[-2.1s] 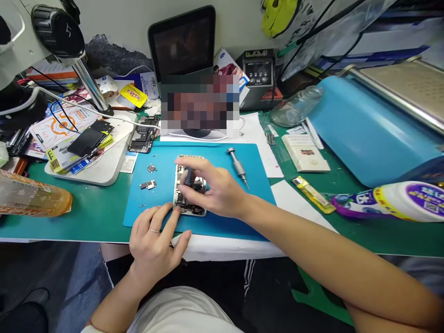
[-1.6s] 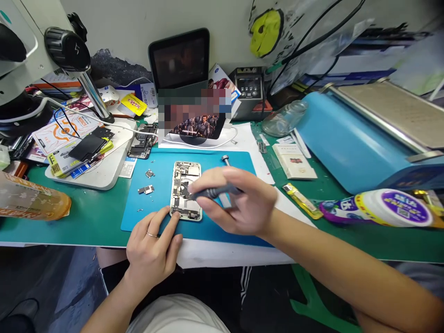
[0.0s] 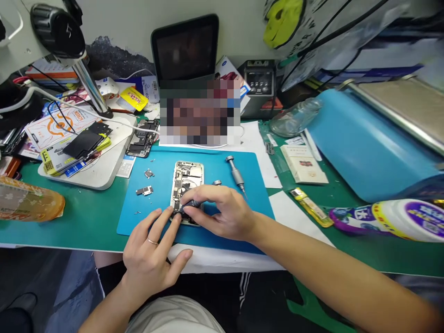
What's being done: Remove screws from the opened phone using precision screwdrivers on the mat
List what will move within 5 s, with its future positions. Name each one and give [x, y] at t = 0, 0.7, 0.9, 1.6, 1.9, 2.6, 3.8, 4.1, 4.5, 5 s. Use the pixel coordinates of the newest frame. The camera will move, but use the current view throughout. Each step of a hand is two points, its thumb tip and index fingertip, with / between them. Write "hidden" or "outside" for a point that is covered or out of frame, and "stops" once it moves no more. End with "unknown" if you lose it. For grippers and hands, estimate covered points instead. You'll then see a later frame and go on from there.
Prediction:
dark gray precision screwdriver: [192, 203] [194, 203] [194, 204] [203, 199] [195, 201] [191, 204] [183, 211] [184, 209] [188, 204] [187, 203]
right hand: [188, 210]/[188, 202] [189, 211]/[190, 205] [189, 211]/[192, 204] [193, 211]/[200, 184] [189, 210]/[188, 190] [189, 212]/[180, 195] [190, 213]/[176, 207] [190, 211]/[174, 202] [189, 209]/[175, 194] [187, 207]/[175, 193]

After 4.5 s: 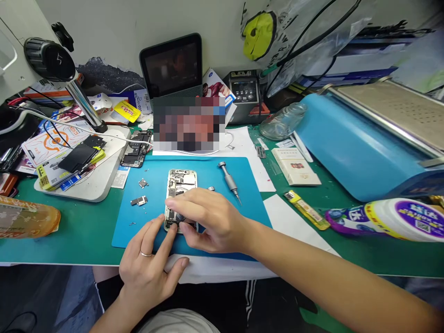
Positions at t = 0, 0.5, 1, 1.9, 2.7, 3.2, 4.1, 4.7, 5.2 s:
dark gray precision screwdriver: [178, 216] [177, 215] [182, 210] [185, 207] [188, 210] [188, 209] [188, 209] [210, 212] [212, 214]
left hand: [181, 251]/[174, 228] [181, 250]/[174, 227] [183, 252]/[175, 226] [188, 261]/[181, 224] [189, 262]/[180, 223] [189, 266]/[180, 224] [186, 262]/[180, 223] [193, 283]/[177, 231] [185, 266]/[174, 234]
right hand: [180, 220]/[163, 208] [179, 218]/[163, 207] [183, 215]/[169, 199] [182, 215]/[175, 192] [186, 217]/[183, 197] [187, 215]/[184, 196] [186, 216]/[181, 196] [199, 222]/[221, 199] [201, 222]/[215, 207]

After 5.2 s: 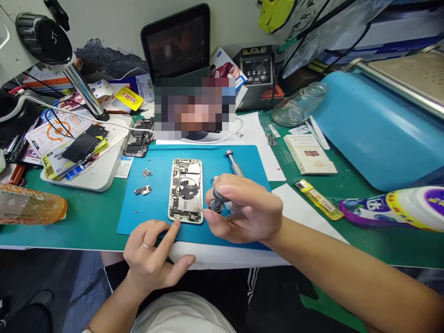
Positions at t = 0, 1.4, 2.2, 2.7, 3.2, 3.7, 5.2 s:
dark gray precision screwdriver: [218, 201] [231, 168] [224, 171] [220, 165] stops
silver precision screwdriver: [234, 166] [234, 166] [234, 166] [234, 166] [237, 141] [254, 129] [224, 157]
left hand: [189, 252]/[178, 222] [179, 236]/[177, 221] [178, 237]/[176, 221] [178, 239]/[176, 221] [177, 236]/[176, 220] [176, 232]/[176, 219] [177, 233]/[177, 219]
right hand: [205, 209]/[222, 191] [231, 166]/[222, 170] [232, 161]/[220, 165] [223, 161]/[220, 155] [234, 143]/[228, 138] [238, 135]/[231, 129] [212, 176]/[219, 174]

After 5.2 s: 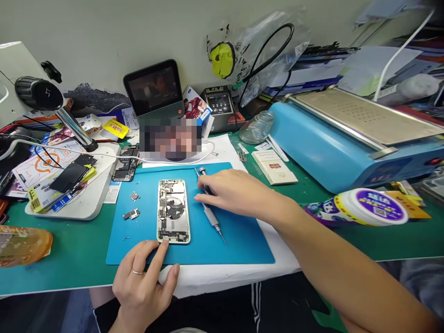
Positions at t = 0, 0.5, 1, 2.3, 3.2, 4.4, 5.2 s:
silver precision screwdriver: [211, 216] [203, 200] [204, 187] [212, 197] [203, 195] [187, 231] [174, 224]
right hand: [197, 196]/[203, 193] [198, 179]/[200, 184] [202, 165]/[196, 169] [191, 201]/[215, 203] [195, 184]/[186, 178] [178, 229]/[178, 205] [170, 232]/[158, 217]

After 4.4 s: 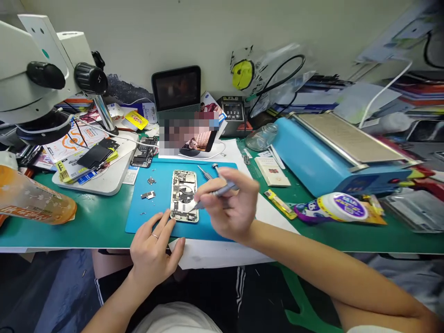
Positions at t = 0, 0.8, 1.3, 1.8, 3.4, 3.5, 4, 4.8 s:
silver precision screwdriver: [220, 191] [199, 195] [196, 199] [198, 198] hidden hidden hidden [197, 209]
left hand: [179, 235]/[177, 220] [179, 234]/[179, 216] [180, 233]/[180, 217] [180, 232]/[180, 216] [175, 240]/[176, 226] [171, 245]/[174, 232] unknown
right hand: [206, 195]/[216, 172] [191, 204]/[191, 186] [191, 208]/[187, 198] [193, 204]/[188, 194] [183, 210]/[175, 201] stops

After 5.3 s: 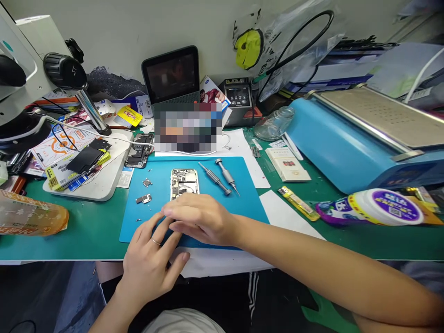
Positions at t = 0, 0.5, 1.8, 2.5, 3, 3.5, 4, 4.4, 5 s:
silver precision screwdriver: [192, 221] [192, 223] [190, 221] [191, 221] [191, 221] [190, 220] [190, 210] stops
right hand: [174, 224]/[163, 217] [177, 219]/[165, 216] [176, 219]/[166, 213] [177, 219]/[166, 215] [177, 218]/[166, 212] [177, 217]/[166, 211] [180, 213]/[171, 198] [181, 215]/[173, 203] [182, 217]/[177, 202]

